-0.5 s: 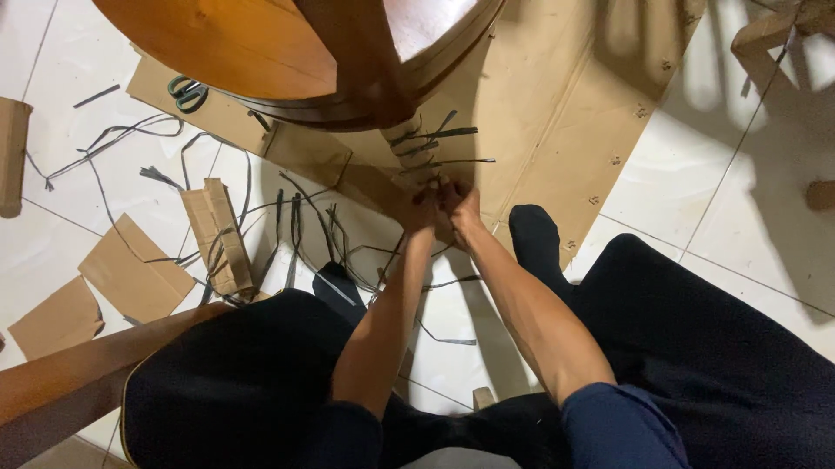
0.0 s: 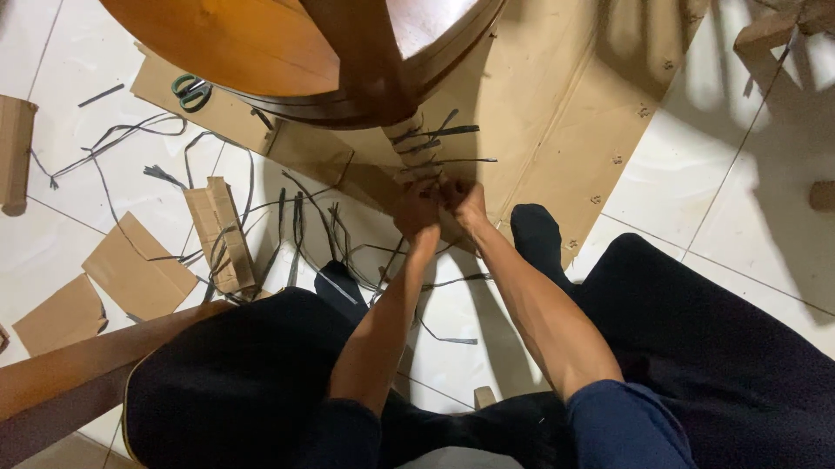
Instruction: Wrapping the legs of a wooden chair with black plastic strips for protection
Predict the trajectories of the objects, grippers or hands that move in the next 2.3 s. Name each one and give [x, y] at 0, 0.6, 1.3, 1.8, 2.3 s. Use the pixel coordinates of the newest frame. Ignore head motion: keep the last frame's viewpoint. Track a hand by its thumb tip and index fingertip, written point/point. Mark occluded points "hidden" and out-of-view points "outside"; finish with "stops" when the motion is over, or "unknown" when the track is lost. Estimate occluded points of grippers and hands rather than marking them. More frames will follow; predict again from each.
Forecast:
round wooden chair: [335, 56] [335, 56] [335, 56] [301, 45] [291, 65]
black plastic strip: [438, 186] [431, 183] [431, 198] stops
left hand: [439, 181]/[424, 184] [418, 182]/[406, 188] [266, 147]/[249, 139] [215, 193]/[191, 157] [186, 134]/[98, 69]
right hand: [440, 176]/[444, 180] [468, 169]/[462, 173] outside [364, 112]/[362, 28] [320, 47]/[312, 23]

